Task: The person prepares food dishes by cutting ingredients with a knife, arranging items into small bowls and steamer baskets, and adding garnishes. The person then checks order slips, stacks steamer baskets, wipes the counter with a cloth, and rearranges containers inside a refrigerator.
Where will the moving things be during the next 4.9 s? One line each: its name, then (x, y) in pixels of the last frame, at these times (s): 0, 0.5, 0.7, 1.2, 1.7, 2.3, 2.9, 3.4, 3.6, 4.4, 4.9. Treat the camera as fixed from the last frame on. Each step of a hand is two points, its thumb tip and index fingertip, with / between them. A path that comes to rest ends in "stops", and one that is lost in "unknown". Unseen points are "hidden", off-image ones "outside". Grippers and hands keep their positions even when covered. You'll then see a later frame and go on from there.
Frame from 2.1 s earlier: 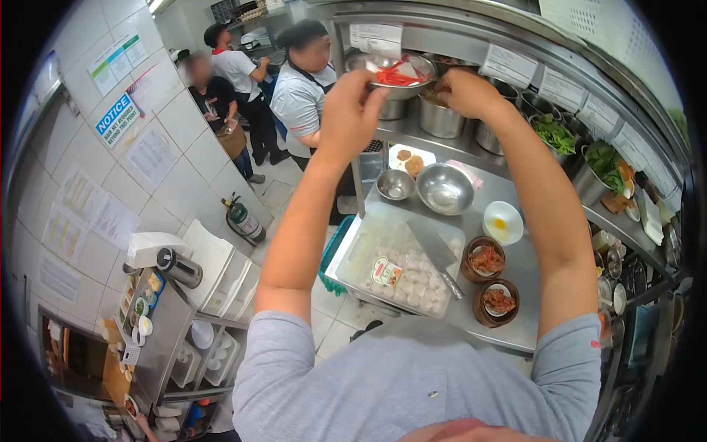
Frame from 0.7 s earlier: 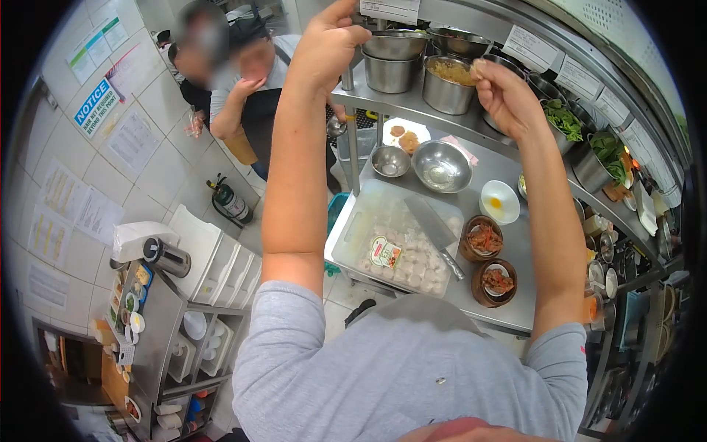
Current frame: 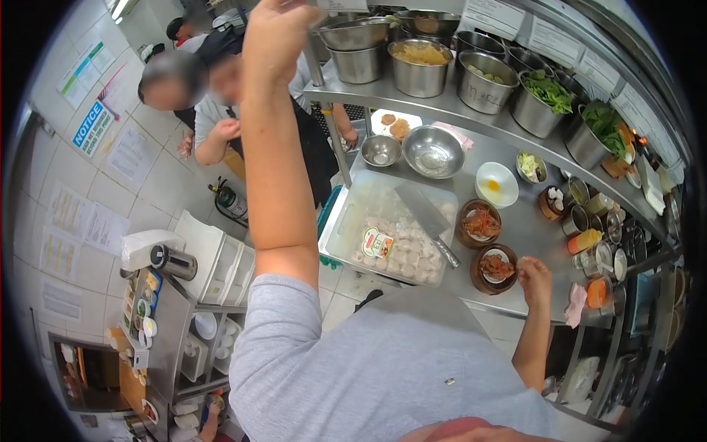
bamboo steamer basket with chicken feet: (495, 269) (495, 269) (495, 269) (495, 269) (495, 269) (495, 269) (517, 276) (532, 245) (525, 247) (559, 223) (559, 223)
bamboo steamer basket with chicken feet: (479, 223) (479, 223) (479, 223) (479, 223) (479, 223) (479, 223) (481, 230) (514, 258) (518, 259) (545, 235) (545, 235)
pink wiping cloth: (576, 305) (576, 305) (576, 305) (576, 305) (576, 305) (576, 305) (576, 305) (576, 305) (576, 305) (557, 285) (477, 278)
left hand: (310, 20)/outside (302, 10)/outside (299, 11)/outside (301, 13)/(305, 6) (307, 23)/(312, 14) (462, 193)/(464, 187) (474, 209)/(476, 203) (508, 238)/(504, 235) (513, 236)/(504, 242) (536, 200)/(530, 199) (331, 219)/(331, 218)
right hand: (523, 258)/(523, 257) (514, 256)/(514, 255) (515, 254)/(512, 255) (507, 266)/(504, 258) (496, 222)/(496, 215) (507, 229)/(509, 223) (532, 283)/(535, 287) (551, 254)/(550, 262) (544, 255)/(544, 263) (552, 280)/(559, 274) (481, 287)/(477, 275)

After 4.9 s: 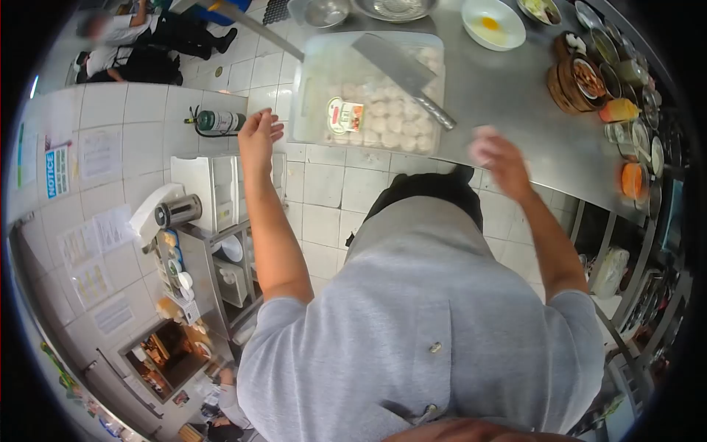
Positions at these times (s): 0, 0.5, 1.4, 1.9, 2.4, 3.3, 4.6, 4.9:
steel cleaver: (403, 73) (400, 71) (301, 95) (307, 87) (305, 95) stops
pink wiping cloth: (483, 144) (536, 137) (536, 137) (536, 137) (534, 127) (614, 166) stops
clear lidded container of dumplings: (370, 93) (370, 93) (384, 89) stops
left hand: (271, 111)/(275, 108) (321, 107)/(317, 102) (289, 110)/(295, 110) (301, 103)/(294, 106) (286, 113)/(278, 111) (596, 121)/(596, 99) (591, 108)/(589, 90) (591, 109)/(589, 91)
right hand: (490, 155)/(483, 139) (422, 115)/(425, 90) (339, 144)/(343, 119) (465, 136)/(474, 126) (529, 138)/(534, 123) (605, 177)/(611, 164) stops

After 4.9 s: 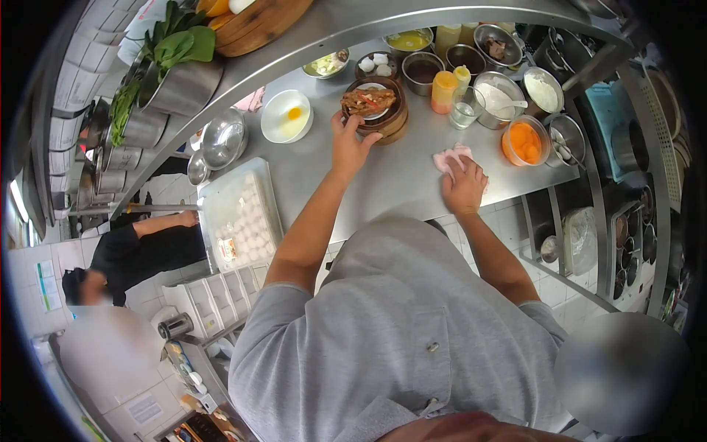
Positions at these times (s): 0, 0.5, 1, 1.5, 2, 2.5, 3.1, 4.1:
bamboo steamer basket with chicken feet: (370, 102) (369, 101) (370, 101) (370, 101) (370, 101) (370, 101) (372, 102) (355, 92)
pink wiping cloth: (453, 160) (444, 167) (384, 193) (343, 209) (316, 191) (306, 183) (440, 175) (461, 166)
left hand: (377, 134)/(361, 121) (367, 145)/(351, 127) (374, 192)/(375, 180) (327, 198)/(325, 195) (253, 228)/(243, 224) (250, 235)/(246, 233) (367, 152)/(354, 127) (379, 124)/(354, 116)
right hand: (449, 177)/(450, 159) (444, 177)/(443, 158) (383, 197)/(373, 190) (335, 192)/(329, 191) (326, 201)/(317, 185) (310, 201)/(304, 174) (432, 185)/(450, 157) (452, 182)/(460, 152)

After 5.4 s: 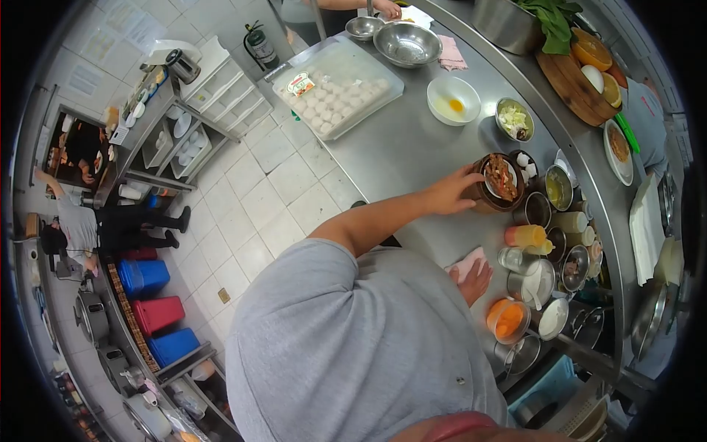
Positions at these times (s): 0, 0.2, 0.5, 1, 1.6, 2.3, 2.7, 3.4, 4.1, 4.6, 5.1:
pink wiping cloth: (467, 267) (469, 267) (443, 222) (383, 133) (384, 141) (368, 142) (368, 142) hidden hidden hidden hidden
left hand: (472, 205)/(482, 180) (440, 188)/(451, 166) (344, 85)/(341, 73) (298, 34)/(295, 22) unknown
right hand: (456, 270)/(480, 260) (457, 268)/(479, 258) (427, 226)/(451, 212) (362, 142)/(378, 126) (363, 149)/(381, 138) (296, 44)/(301, 35) (238, 42)/(242, 40) outside outside outside outside

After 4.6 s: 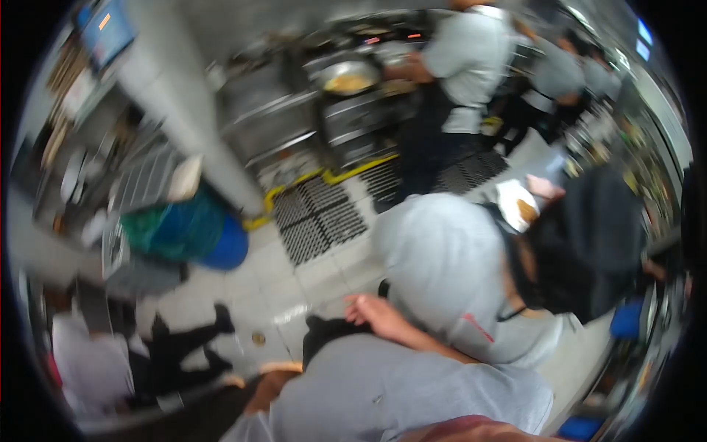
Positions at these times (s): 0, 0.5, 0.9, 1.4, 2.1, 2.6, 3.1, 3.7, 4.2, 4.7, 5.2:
left hand: (292, 376)/(291, 374) (223, 311)/(221, 312) (209, 358)/(209, 360) (153, 391)/(156, 392) (142, 327)/(145, 327) (150, 313)/(153, 312) (149, 311)/(152, 311) (148, 309)/(151, 309) (145, 353)/(147, 350) (139, 367)/(143, 369) (89, 324)/(92, 325)
right hand: (360, 298)/(346, 301) (270, 251)/(278, 249) (194, 257)/(199, 257) (179, 285)/(182, 283) (223, 352)/(232, 352) (243, 391)/(252, 395) (228, 368)/(237, 369) (232, 372)/(241, 376) (196, 344)/(208, 348) (129, 331)/(136, 333) (117, 298)/(121, 299)

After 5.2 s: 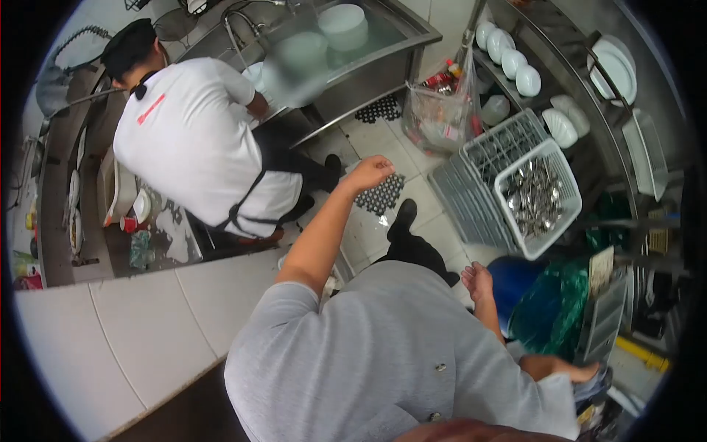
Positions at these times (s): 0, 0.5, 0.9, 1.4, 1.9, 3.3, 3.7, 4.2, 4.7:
stack of empty bamboo steamer baskets: hidden outside outside outside (358, 0) outside outside outside outside
left hand: (395, 172)/(392, 173) (325, 58)/(321, 61) outside outside outside/(397, 4) outside outside outside outside
right hand: (475, 260)/(470, 261) (418, 63)/(416, 66) outside outside outside outside outside outside outside

